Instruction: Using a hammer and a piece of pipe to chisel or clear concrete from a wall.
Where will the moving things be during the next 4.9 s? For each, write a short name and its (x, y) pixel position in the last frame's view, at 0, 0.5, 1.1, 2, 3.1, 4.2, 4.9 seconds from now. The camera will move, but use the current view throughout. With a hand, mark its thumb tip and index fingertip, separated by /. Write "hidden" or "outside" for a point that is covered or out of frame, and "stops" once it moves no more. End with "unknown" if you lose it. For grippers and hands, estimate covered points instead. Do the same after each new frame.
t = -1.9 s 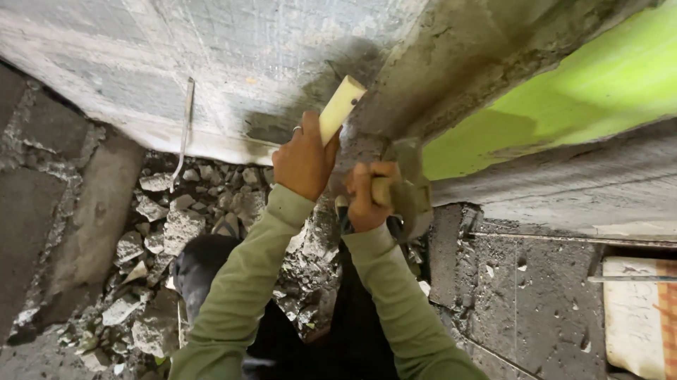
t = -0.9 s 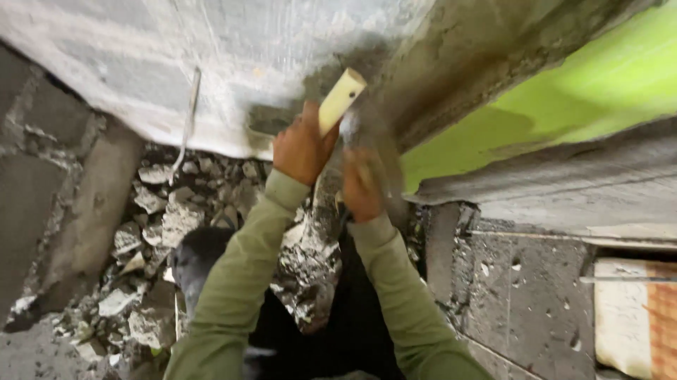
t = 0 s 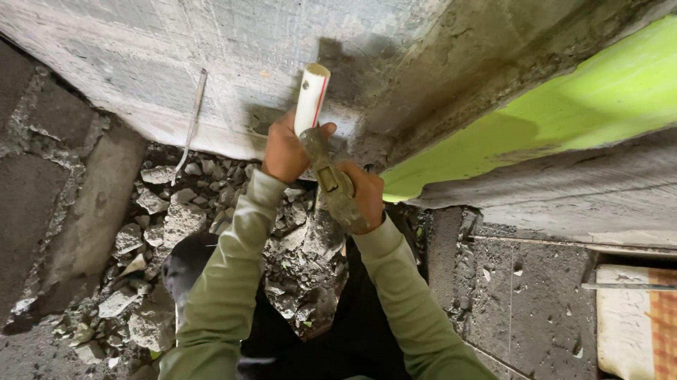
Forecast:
cream plastic pipe with red stripe: (308, 112) (301, 105) (305, 106) (355, 113) (348, 113) (354, 114) (356, 113)
claw hammer with wooden handle: (335, 186) (336, 186) (364, 183) (399, 144) (387, 157) (405, 163) (388, 146)
left hand: (338, 125)/(318, 131) (333, 117)/(317, 132) (337, 116)/(315, 129) (365, 127)/(354, 120) (354, 128)/(346, 121) (360, 130)/(351, 125) (363, 129)/(355, 124)
right hand: (324, 174)/(327, 180) (325, 176)/(331, 183) (340, 175)/(346, 162) (414, 155)/(391, 137) (397, 163)/(360, 173) (423, 177)/(394, 150) (398, 156)/(373, 161)

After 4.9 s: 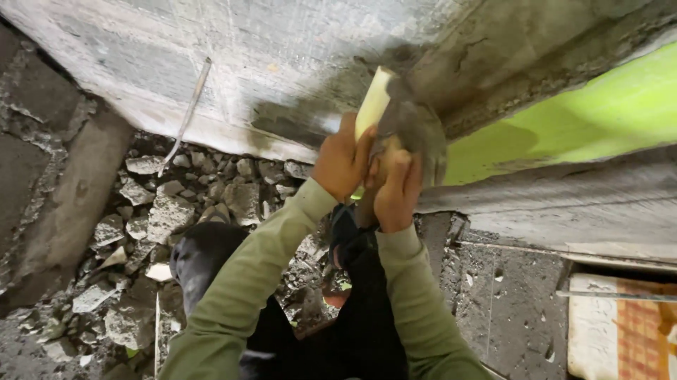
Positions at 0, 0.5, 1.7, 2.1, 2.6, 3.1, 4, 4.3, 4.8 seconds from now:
cream plastic pipe with red stripe: (369, 114) (368, 112) (376, 115) (380, 112) (365, 113) (342, 110) (341, 110) (336, 104) (340, 108)
claw hammer with wooden handle: (398, 148) (414, 168) (418, 154) (429, 169) (400, 154) (420, 161) (335, 177) (322, 169) (313, 182)
left hand: (377, 129)/(366, 125) (373, 129)/(364, 126) (383, 135)/(369, 129) (386, 131)/(372, 125) (368, 129)/(361, 123) (338, 117)/(348, 126) (355, 214)/(317, 150) (332, 141)/(323, 117) (343, 128)/(330, 101)
right hand: (408, 157)/(382, 161) (417, 172)/(388, 158) (442, 168)/(403, 149) (427, 171)/(394, 162) (412, 162)/(382, 157) (439, 175)/(400, 155) (331, 184)/(341, 150) (323, 183)/(339, 159) (319, 196)/(337, 159)

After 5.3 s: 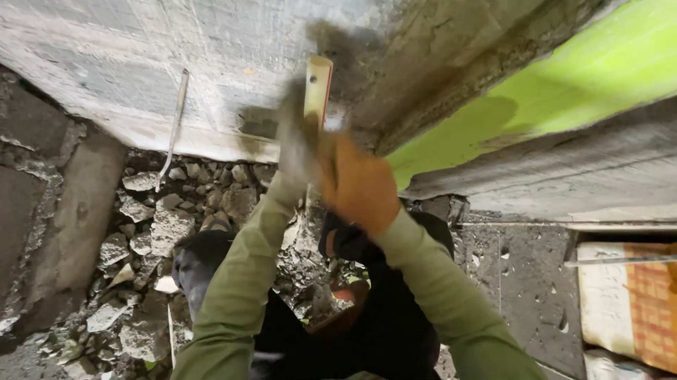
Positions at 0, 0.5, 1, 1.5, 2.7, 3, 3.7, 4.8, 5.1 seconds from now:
cream plastic pipe with red stripe: (315, 103) (323, 95) (316, 98) (324, 101) (332, 115) (329, 116) (346, 113) (334, 111) (336, 113)
claw hammer with wooden handle: (309, 146) (321, 138) (320, 145) (338, 174) (400, 200) (368, 168) (423, 124) (369, 163) (389, 192)
left hand: (308, 116)/(301, 100) (316, 127)/(305, 92) (307, 116)/(314, 120) (318, 117)/(318, 109) (348, 126)/(339, 145) (341, 130)/(335, 143) (343, 128)/(336, 129) (344, 131)/(341, 138) (344, 132)/(340, 137)
right hand: (311, 176)/(326, 161) (324, 162)/(341, 143) (322, 168)/(344, 139) (340, 186)/(348, 164) (374, 211)/(381, 163) (360, 173)/(364, 144) (442, 131)/(401, 138) (363, 170)/(369, 158) (360, 193)/(370, 210)

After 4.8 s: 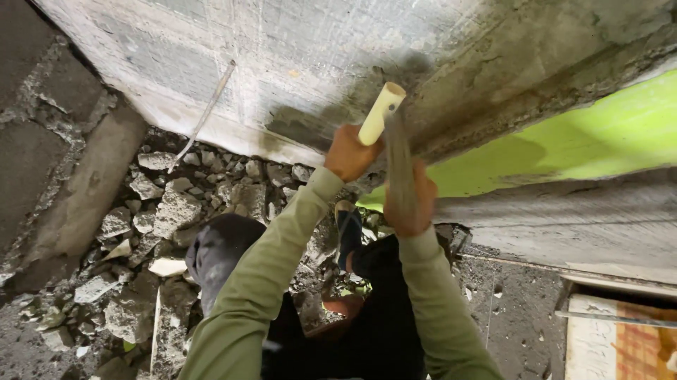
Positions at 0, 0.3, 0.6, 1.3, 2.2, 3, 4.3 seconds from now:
cream plastic pipe with red stripe: (376, 122) (376, 125) (384, 126) (375, 129) (378, 126) (368, 128) (354, 123)
claw hammer with wooden handle: (401, 177) (427, 208) (431, 176) (417, 199) (426, 202) (403, 167) (416, 173)
left hand: (382, 143)/(376, 149) (381, 143)/(374, 148) (380, 143)/(370, 145) (376, 143)/(370, 148) (383, 146)/(375, 149) (372, 144)/(366, 147) (375, 141)/(359, 149)
right hand: (395, 183)/(401, 173) (400, 203)/(404, 221) (431, 191)/(400, 177) (391, 198)/(401, 177) (415, 200)/(405, 172) (398, 170)/(380, 179) (434, 175)/(402, 162)

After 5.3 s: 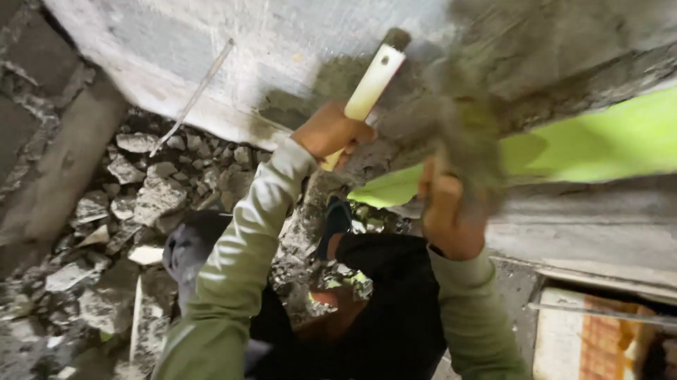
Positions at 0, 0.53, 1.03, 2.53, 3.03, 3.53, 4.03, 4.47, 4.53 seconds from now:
cream plastic pipe with red stripe: (361, 103) (366, 107) (367, 107) (380, 117) (348, 109) (349, 110) (356, 114) (341, 113) (338, 114)
claw hammer with wooden handle: (457, 153) (455, 154) (468, 187) (451, 175) (457, 152) (459, 151) (445, 143) (421, 161) (421, 163)
left hand: (369, 137)/(360, 139) (369, 141)/(358, 145) (369, 138)/(362, 142) (387, 135)/(380, 139) (370, 132)/(353, 137) (369, 137)/(351, 142) (357, 134)/(350, 134) (328, 125)/(322, 119) (327, 125)/(321, 119)
right hand: (443, 177)/(443, 111) (438, 173)/(415, 158) (437, 199)/(425, 167) (434, 190)/(410, 186) (469, 166)/(441, 131) (474, 167)/(446, 128) (447, 151)/(435, 122) (396, 161)/(407, 153) (396, 160)/(408, 153)

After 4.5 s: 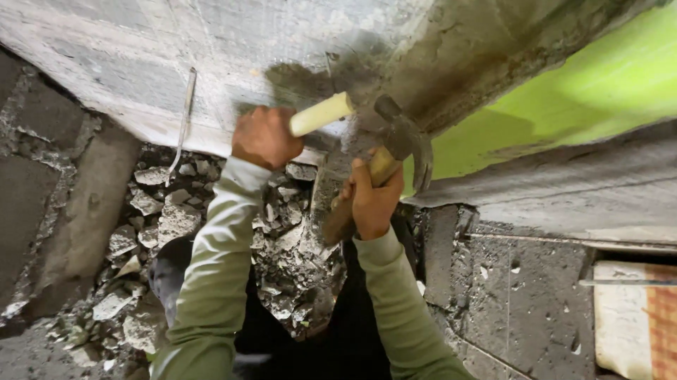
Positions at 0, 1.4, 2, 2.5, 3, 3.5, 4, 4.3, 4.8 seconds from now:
claw hammer with wooden handle: (387, 160) (344, 158) (353, 153) (357, 154) (371, 179) (384, 181) (358, 154) (368, 166) (362, 171)
left hand: (297, 133)/(292, 129) (305, 129)/(298, 124) (310, 128)/(300, 123) (306, 129)/(305, 125) (305, 130)/(297, 129) (308, 133)/(298, 134) (309, 133)/(301, 132) (305, 130)/(300, 129) (295, 136)/(290, 128)
right hand: (360, 162)/(372, 152) (324, 151)/(324, 156) (328, 146)/(338, 150) (334, 148)/(339, 150) (344, 167)/(354, 172) (354, 161)/(364, 170) (328, 153)/(332, 155) (329, 153)/(333, 164) (330, 163)/(337, 171)

